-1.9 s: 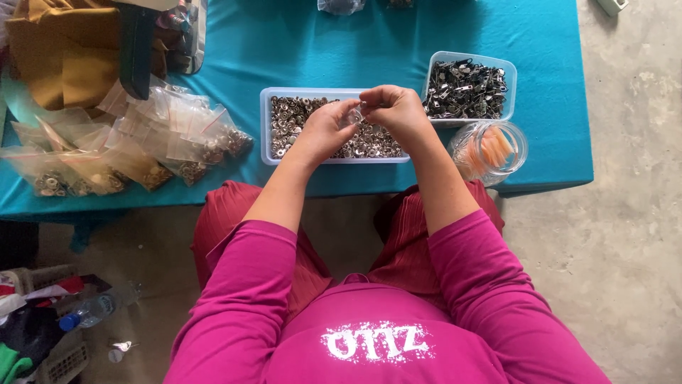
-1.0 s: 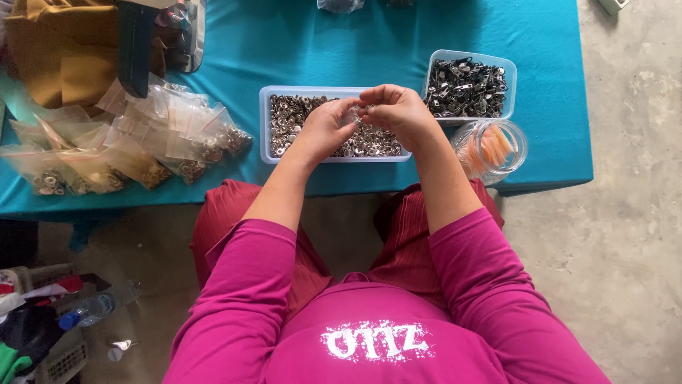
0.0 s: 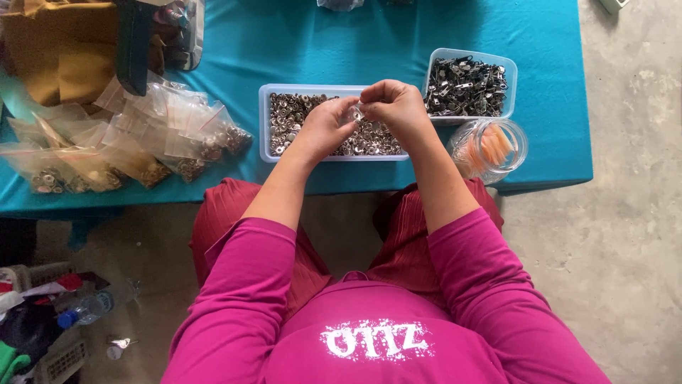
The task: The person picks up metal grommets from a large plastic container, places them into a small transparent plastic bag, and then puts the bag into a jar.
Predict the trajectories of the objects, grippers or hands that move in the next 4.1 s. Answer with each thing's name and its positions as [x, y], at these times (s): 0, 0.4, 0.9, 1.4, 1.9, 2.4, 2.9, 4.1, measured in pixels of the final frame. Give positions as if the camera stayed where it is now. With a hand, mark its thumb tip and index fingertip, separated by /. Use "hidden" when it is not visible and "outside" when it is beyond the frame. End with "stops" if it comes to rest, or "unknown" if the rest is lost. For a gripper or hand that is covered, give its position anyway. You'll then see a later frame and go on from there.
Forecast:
small clear zip bag of grommets: [353, 113] [342, 100] [351, 113] [357, 102] [334, 120] [188, 61] [173, 86] [187, 86]
left hand: [354, 125]/[362, 100] [347, 106]/[345, 77] [354, 113]/[358, 72] [365, 132]/[375, 103] [329, 112]/[337, 108] [183, 67]/[186, 62] [192, 80]/[159, 68] [264, 63]/[234, 37]
right hand: [366, 112]/[361, 96] [383, 118]/[364, 113] [358, 114]/[355, 107] [367, 96]/[375, 67] [352, 113]/[352, 105] [360, 111]/[357, 93] [455, 97]/[456, 95] [514, 148]/[513, 146]

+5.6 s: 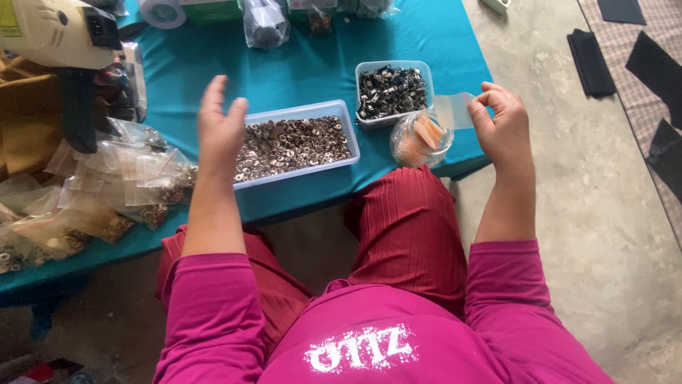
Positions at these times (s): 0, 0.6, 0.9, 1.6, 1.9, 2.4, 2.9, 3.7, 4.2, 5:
small clear zip bag: [455, 110] [308, 131] [291, 126] [292, 151] [292, 149] [282, 167] [284, 150] [260, 117] [269, 122] [269, 118]
left hand: [244, 104]/[224, 76] [307, 130]/[314, 130] [297, 115]/[294, 117] [305, 130]/[310, 134] [304, 128]/[313, 121] [311, 158]/[318, 144] [308, 147]/[309, 141] [267, 104]/[264, 92] [281, 114]/[275, 101] [284, 119]/[278, 111]
right hand: [470, 103]/[472, 112] [310, 115]/[311, 110] [321, 97]/[318, 90] [309, 130]/[305, 124] [302, 134]/[299, 125] [304, 163]/[289, 154] [308, 141]/[295, 132] [291, 168]/[279, 143] [311, 166]/[305, 148] [322, 123]/[320, 113]

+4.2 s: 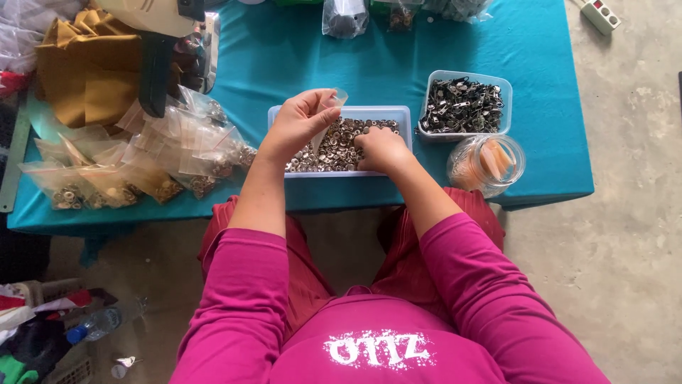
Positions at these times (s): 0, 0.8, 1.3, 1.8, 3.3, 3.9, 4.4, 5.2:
small clear zip bag: [326, 117] [327, 113] [328, 114] [331, 117] [339, 124] [347, 128] stops
handful of metal grommets: hidden [381, 133] [386, 130] hidden [370, 129] stops
left hand: [340, 112]/[337, 96] [342, 117]/[337, 107] [342, 119]/[335, 103] [343, 122]/[338, 107] [347, 135]/[344, 123] [352, 141]/[351, 114] stops
right hand: [357, 166]/[355, 146] [379, 126]/[379, 115] [385, 123]/[388, 109] [365, 134]/[357, 138] [371, 125]/[367, 112] [374, 124]/[369, 109] [373, 125]/[365, 109] [372, 125]/[364, 111]

